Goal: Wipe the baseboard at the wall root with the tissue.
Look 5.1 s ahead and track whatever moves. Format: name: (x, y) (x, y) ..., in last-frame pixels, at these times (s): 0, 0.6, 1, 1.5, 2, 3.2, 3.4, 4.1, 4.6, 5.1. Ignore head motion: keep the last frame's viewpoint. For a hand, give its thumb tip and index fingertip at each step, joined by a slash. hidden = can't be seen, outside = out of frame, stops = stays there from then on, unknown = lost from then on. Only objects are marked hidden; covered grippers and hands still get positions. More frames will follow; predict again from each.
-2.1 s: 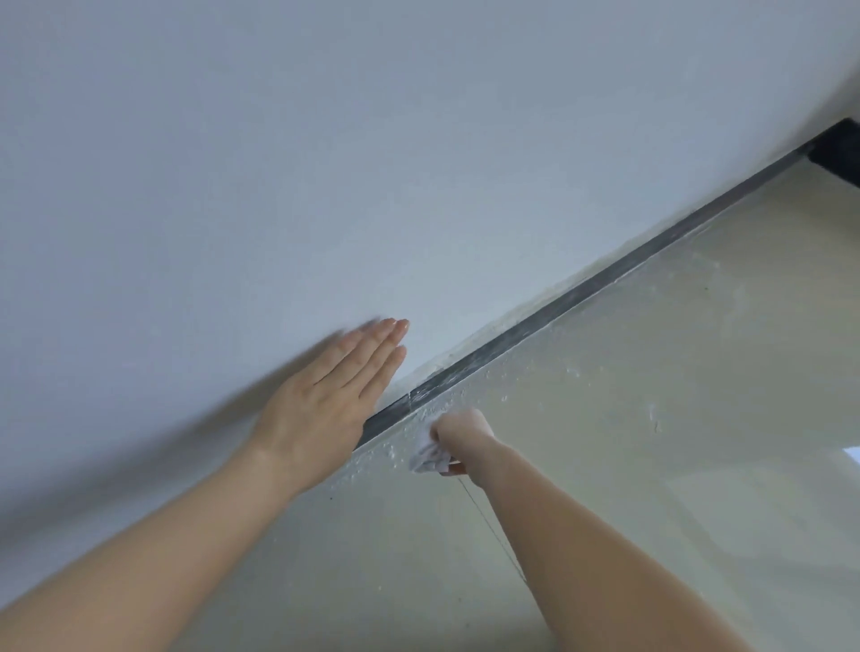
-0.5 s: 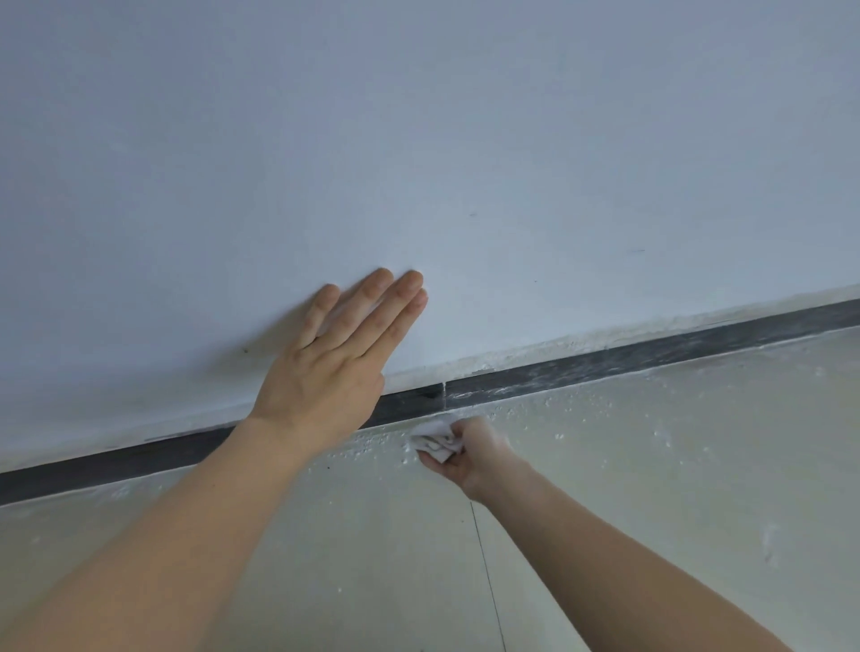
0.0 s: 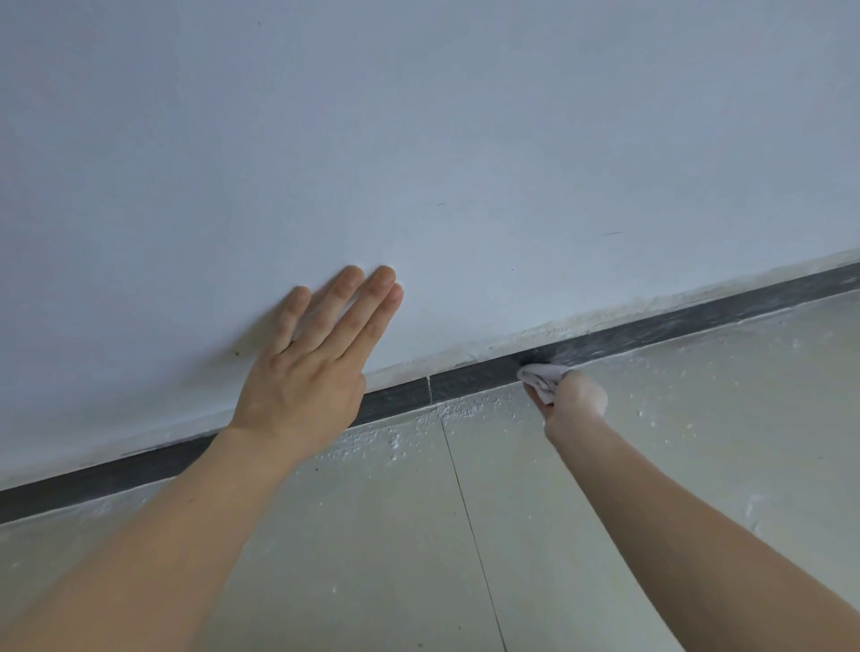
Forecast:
crumpled white tissue: (542, 379) (456, 398) (513, 390) (589, 365) (492, 398) (598, 362) (481, 397) (591, 390) (441, 425) (637, 347)
left hand: (339, 347)/(392, 281) (339, 353)/(396, 281) (372, 357)/(430, 288) (454, 324)/(510, 278) (448, 326)/(508, 276) (448, 323)/(507, 277) (445, 321)/(507, 276) (552, 289)/(615, 247) (575, 264)/(639, 229) (594, 262)/(662, 220)
right hand: (534, 388)/(540, 377) (467, 410)/(457, 395) (522, 395)/(523, 386) (600, 365)/(596, 358) (506, 401)/(496, 386) (606, 362)/(608, 356) (495, 396)/(481, 385) (598, 388)/(597, 383) (456, 416)/(459, 411) (626, 358)/(649, 346)

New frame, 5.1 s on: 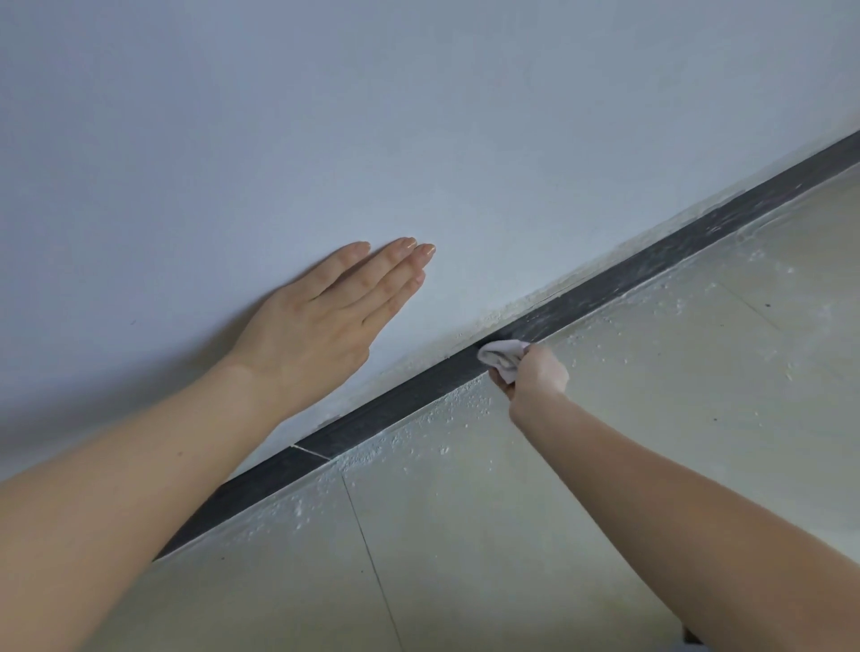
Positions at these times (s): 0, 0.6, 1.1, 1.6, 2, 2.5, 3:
crumpled white tissue: (503, 358) (541, 337) (454, 402) (624, 300) (467, 374) (609, 301) (566, 310)
left hand: (372, 311)/(424, 254) (443, 295)/(487, 241) (475, 276)/(533, 222) (480, 282)/(538, 221) (481, 274)/(536, 223) (483, 283)/(539, 222) (490, 278)/(534, 226)
right hand: (502, 368)/(505, 357) (557, 342)/(540, 332) (465, 398)/(460, 397) (631, 307)/(637, 303) (483, 371)/(468, 366) (621, 297)/(606, 293) (578, 307)/(576, 305)

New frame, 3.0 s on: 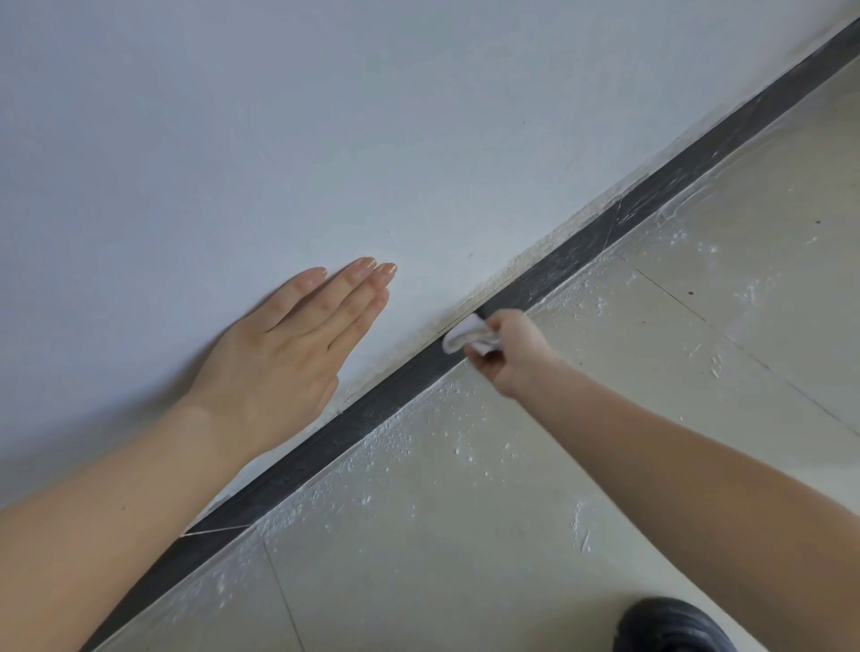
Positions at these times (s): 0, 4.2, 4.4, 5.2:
crumpled white tissue: (469, 336) hidden (614, 266) (579, 272)
left hand: (339, 344)/(382, 276) (461, 276)/(504, 213) (463, 277)/(503, 213) (509, 233)/(547, 179)

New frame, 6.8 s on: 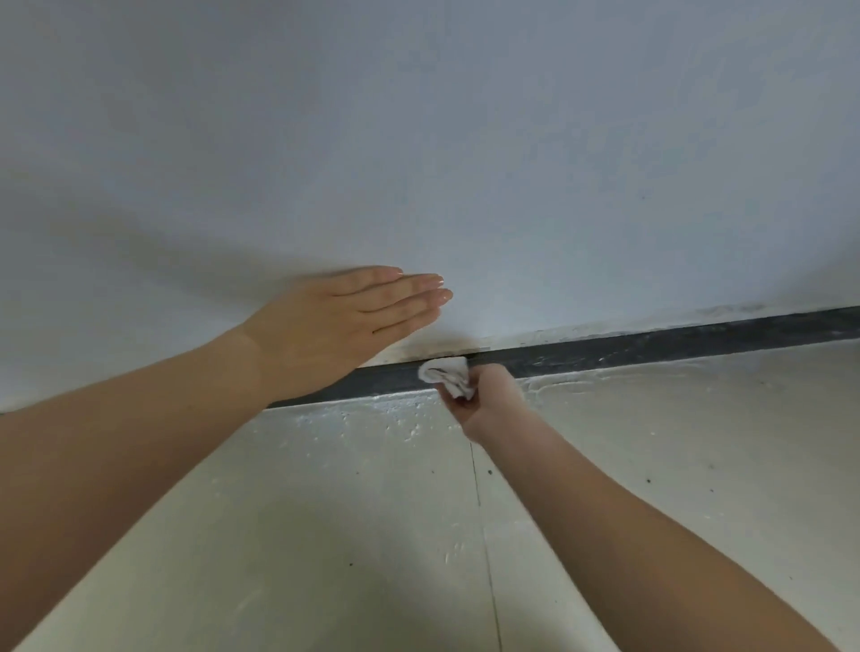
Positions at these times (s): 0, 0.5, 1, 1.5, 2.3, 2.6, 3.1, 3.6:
crumpled white tissue: (452, 402) (426, 401) (347, 413) (478, 395) (584, 388) (513, 377) (663, 370) (542, 361)
left hand: (409, 322)/(427, 308) (378, 307)/(433, 292) (390, 314)/(459, 290) (394, 315)/(460, 289) (459, 330)/(519, 277) (452, 322)/(520, 272) stops

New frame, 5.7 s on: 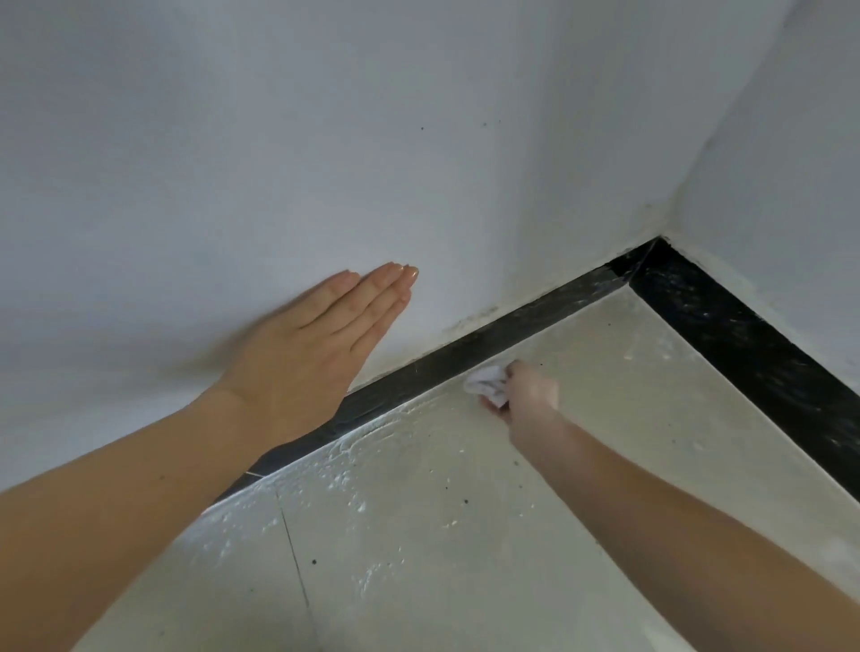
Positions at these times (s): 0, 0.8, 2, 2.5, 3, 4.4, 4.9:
crumpled white tissue: (488, 384) (471, 371) (474, 363) (589, 329) (637, 273) (561, 303) (611, 288)
left hand: (356, 347)/(408, 285) (389, 328)/(443, 281) (497, 276)/(541, 230) (495, 276)/(537, 227) (521, 258)/(561, 209) (532, 262)/(564, 216) (529, 261)/(560, 219)
right hand: (502, 372)/(507, 366) (483, 360)/(482, 357) (490, 352)/(492, 354) (610, 316)/(607, 322) (644, 274)/(622, 277) (538, 323)/(560, 292) (599, 299)/(611, 278)

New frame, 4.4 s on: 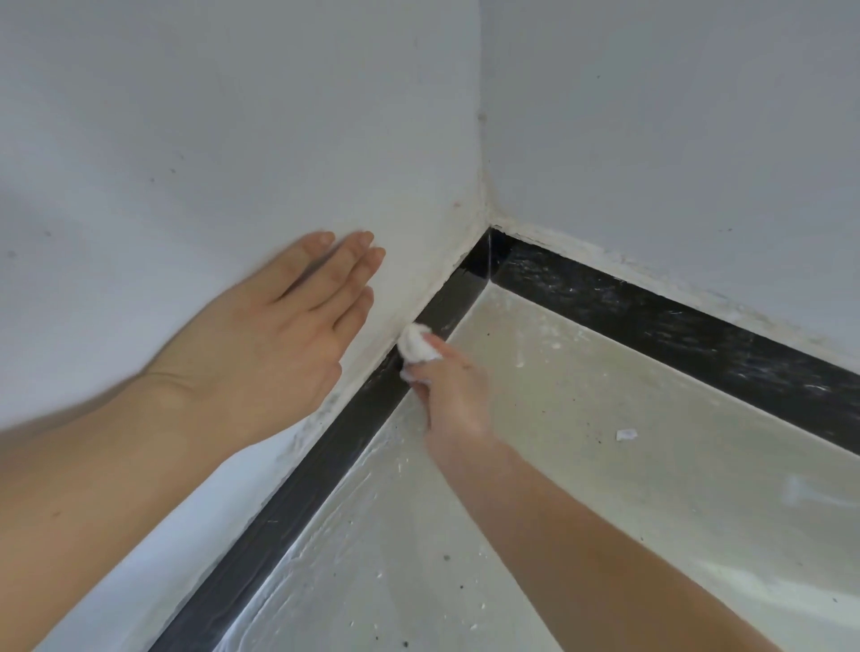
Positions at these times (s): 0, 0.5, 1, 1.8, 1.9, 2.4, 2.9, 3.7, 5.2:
crumpled white tissue: (417, 348) (467, 302) (417, 396) (368, 409) (329, 457) (392, 445) (498, 309) (485, 256) (488, 282)
left hand: (336, 339)/(354, 263) (332, 339)/(353, 268) (329, 333)/(349, 270) (277, 398)/(309, 327) (216, 455)/(257, 359) (271, 432)/(307, 324) (380, 312)/(374, 218) (385, 336)/(379, 241) (396, 338)/(381, 246)
right hand: (403, 381)/(409, 338) (461, 320)/(463, 291) (411, 412)/(416, 382) (358, 414)/(354, 401) (318, 475)/(308, 464) (408, 448)/(373, 445) (546, 340)/(542, 334) (508, 298)/(508, 299) (512, 292)/(513, 296)

